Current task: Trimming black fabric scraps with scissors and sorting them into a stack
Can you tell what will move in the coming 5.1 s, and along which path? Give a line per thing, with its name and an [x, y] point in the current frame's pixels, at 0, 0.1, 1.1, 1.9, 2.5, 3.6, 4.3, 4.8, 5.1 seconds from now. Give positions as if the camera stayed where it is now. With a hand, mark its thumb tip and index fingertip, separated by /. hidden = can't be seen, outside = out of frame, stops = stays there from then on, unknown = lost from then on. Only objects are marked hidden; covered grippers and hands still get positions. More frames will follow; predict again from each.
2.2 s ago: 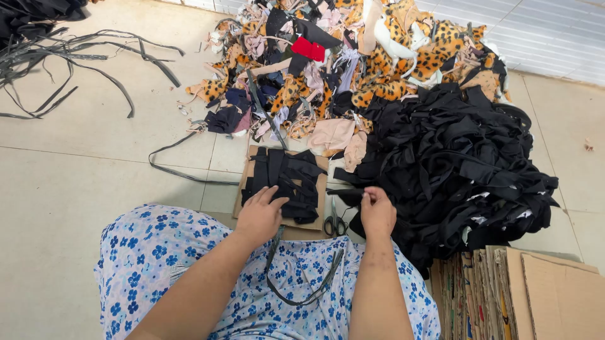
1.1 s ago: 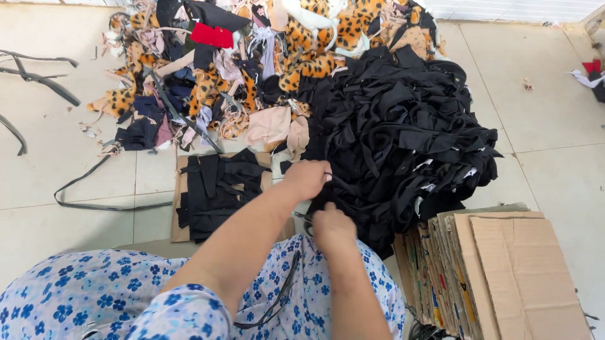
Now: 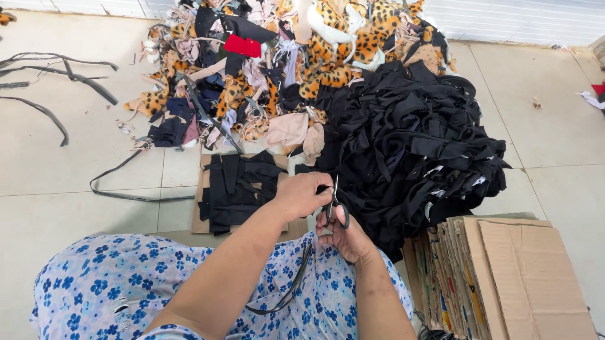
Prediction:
black-handled scissors: [336, 202] [334, 202] [319, 189] [231, 163] [321, 154] [477, 180] [371, 204] [350, 215] [384, 211]
wide black fabric scrap: [321, 196] [320, 196] [293, 234] [220, 195] hidden hidden hidden hidden hidden
long black fabric strip: hidden hidden hidden hidden hidden [382, 144] [330, 212] [324, 213] [326, 183]
left hand: [334, 186]/[334, 185] [333, 184]/[332, 184] [289, 222]/[287, 191] [207, 200]/[202, 196] [263, 206]/[268, 194] [366, 142]/[366, 143] [323, 229]/[323, 237] [340, 190]/[338, 193] [326, 181]/[324, 182]
right hand: [336, 203]/[321, 223] [335, 206]/[325, 225] [302, 205]/[319, 188] [226, 170]/[237, 163] [312, 166]/[326, 160] [449, 178]/[452, 175] [354, 208]/[340, 209] [332, 222]/[334, 221] [372, 210]/[364, 217]

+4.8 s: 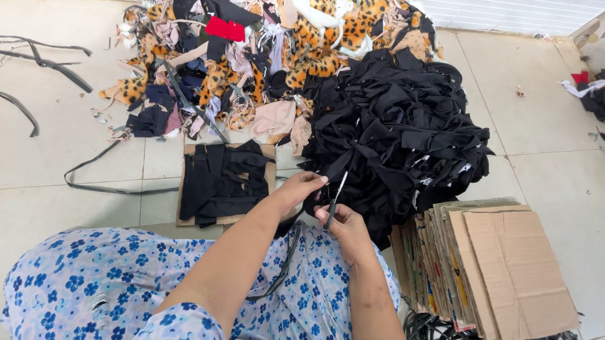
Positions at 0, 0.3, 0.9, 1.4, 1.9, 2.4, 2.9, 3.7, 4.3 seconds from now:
black-handled scissors: [335, 202] [368, 198] [321, 181] [316, 183] [315, 187] [366, 175] [308, 144] [274, 142] [256, 174]
long black fabric strip: [310, 202] [311, 172] [298, 171] [298, 173] [297, 181] [311, 175] [279, 168] [258, 172] [247, 169]
left hand: [326, 178]/[324, 182] [311, 170]/[309, 171] [313, 169]/[312, 169] [311, 174]/[312, 172] [306, 185]/[308, 179] [309, 183]/[312, 181] [277, 175]/[278, 159] [247, 209]/[246, 203] [242, 217]/[245, 195]
right hand: [317, 210]/[319, 209] [357, 197]/[349, 205] [320, 181]/[313, 203] [315, 186]/[308, 206] [310, 191]/[312, 209] [362, 176]/[343, 189] [291, 156]/[297, 155] [261, 143]/[270, 144] [241, 178]/[246, 188]

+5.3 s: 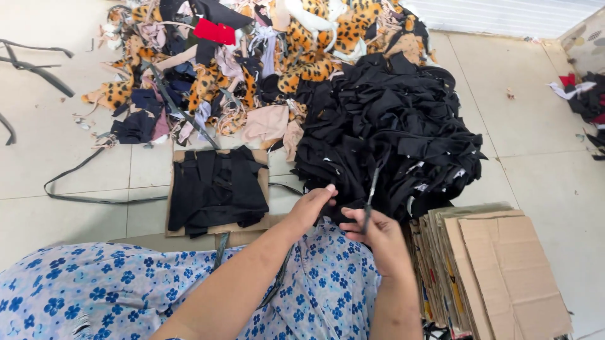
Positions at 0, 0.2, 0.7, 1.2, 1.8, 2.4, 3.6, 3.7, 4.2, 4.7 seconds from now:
black-handled scissors: [370, 201] [394, 213] [341, 194] [310, 206] [303, 202] [288, 204] [220, 150] [239, 157] [257, 169] [480, 200]
narrow black fabric strip: [333, 200] [318, 192] [295, 198] [282, 191] [280, 198] [261, 216] [192, 178] hidden hidden hidden
left hand: [331, 187]/[338, 193] [322, 197]/[327, 199] [303, 186]/[303, 192] [296, 192]/[295, 188] [283, 197]/[289, 192] [261, 219]/[262, 208] [172, 196]/[164, 183] [194, 200]/[182, 178] [227, 209]/[226, 182] [332, 178]/[330, 149]
right hand: [354, 209]/[347, 211] [381, 212]/[370, 214] [328, 200]/[328, 203] [307, 209]/[304, 229] [302, 206]/[303, 226] [269, 220]/[283, 186] [208, 154]/[220, 144] [226, 166]/[240, 159] [249, 180]/[265, 165] [457, 194]/[464, 194]

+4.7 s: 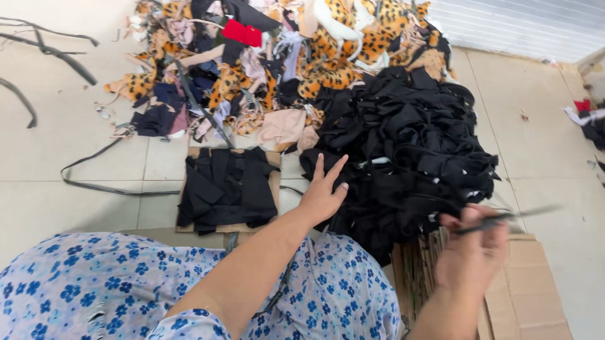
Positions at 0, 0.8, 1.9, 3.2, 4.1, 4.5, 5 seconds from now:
black-handled scissors: [496, 219] [429, 212] [329, 230] [325, 218] [470, 200] [381, 173] [270, 153]
tapered black fabric scrap: hidden [365, 183] [324, 193] [317, 206] [378, 171] [289, 159] [231, 161]
left hand: [346, 185]/[346, 156] [356, 164]/[352, 170] [315, 203]/[314, 197] [316, 206]/[312, 206] [361, 123]/[357, 123] [277, 129]/[274, 130] [205, 148]/[204, 148]
right hand: [474, 211]/[480, 212] [413, 210]/[411, 208] [331, 235]/[318, 261] [321, 225]/[316, 243] [459, 213]/[424, 201] [363, 195]/[342, 184] [252, 162]/[255, 161]

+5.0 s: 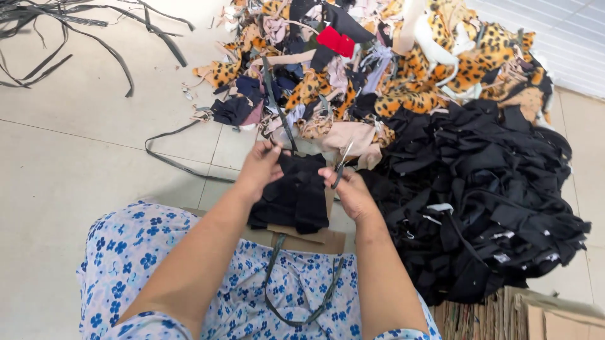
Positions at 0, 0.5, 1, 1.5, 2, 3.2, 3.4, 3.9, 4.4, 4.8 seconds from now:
black-handled scissors: [341, 167] [348, 163] [326, 179] [464, 203] [462, 273] [484, 256] [463, 256] [517, 281] [392, 268] [376, 253]
black fabric band: hidden hidden hidden [401, 190] [430, 216] [404, 245] [391, 246] [379, 223] [373, 220] [372, 234]
left hand: [278, 149]/[276, 147] [274, 165]/[269, 152] [304, 193]/[310, 166] [388, 185]/[396, 200] [458, 164]/[461, 160] [382, 237]/[382, 237] [382, 227]/[387, 228] [349, 188]/[356, 194] [368, 207]/[363, 227] [379, 225]/[370, 248]
right hand: [323, 172]/[323, 170] [334, 163]/[337, 166] [314, 187]/[324, 182] [449, 198]/[429, 196] [440, 271]/[424, 264] [466, 248]/[463, 243] [434, 253]/[450, 244] [479, 266]/[506, 272] [386, 284]/[371, 288] [377, 263]/[355, 275]

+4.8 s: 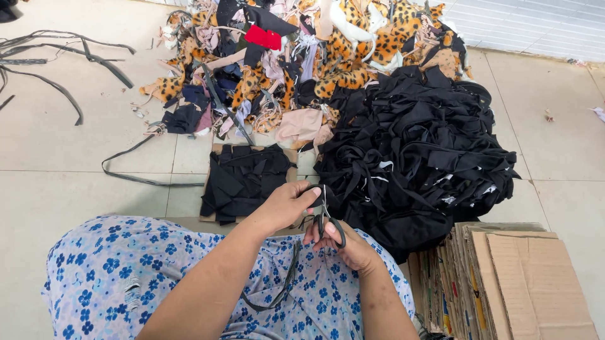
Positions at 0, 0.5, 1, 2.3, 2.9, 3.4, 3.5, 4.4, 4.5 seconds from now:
black-handled scissors: [325, 214] [324, 216] [325, 217] [336, 213] [392, 209] [329, 190] [306, 184] [227, 204] [222, 203]
black fabric band: [315, 196] [309, 199] [312, 200] [325, 210] [336, 218] [305, 206] [285, 198] [226, 175] [224, 169]
left hand: [319, 187]/[316, 209] [317, 195]/[316, 207] [320, 196]/[324, 188] [330, 203]/[324, 214] [331, 215]/[323, 226] [312, 208]/[320, 194] [289, 204]/[299, 192] [213, 150]/[226, 145] [208, 150]/[222, 143]
right hand: [325, 221]/[312, 240] [321, 224]/[315, 239] [321, 229]/[320, 243] [341, 224]/[327, 241] [382, 211]/[357, 211] [302, 207]/[324, 166] [284, 195]/[300, 162] [224, 215]/[224, 198] [222, 214]/[222, 197]

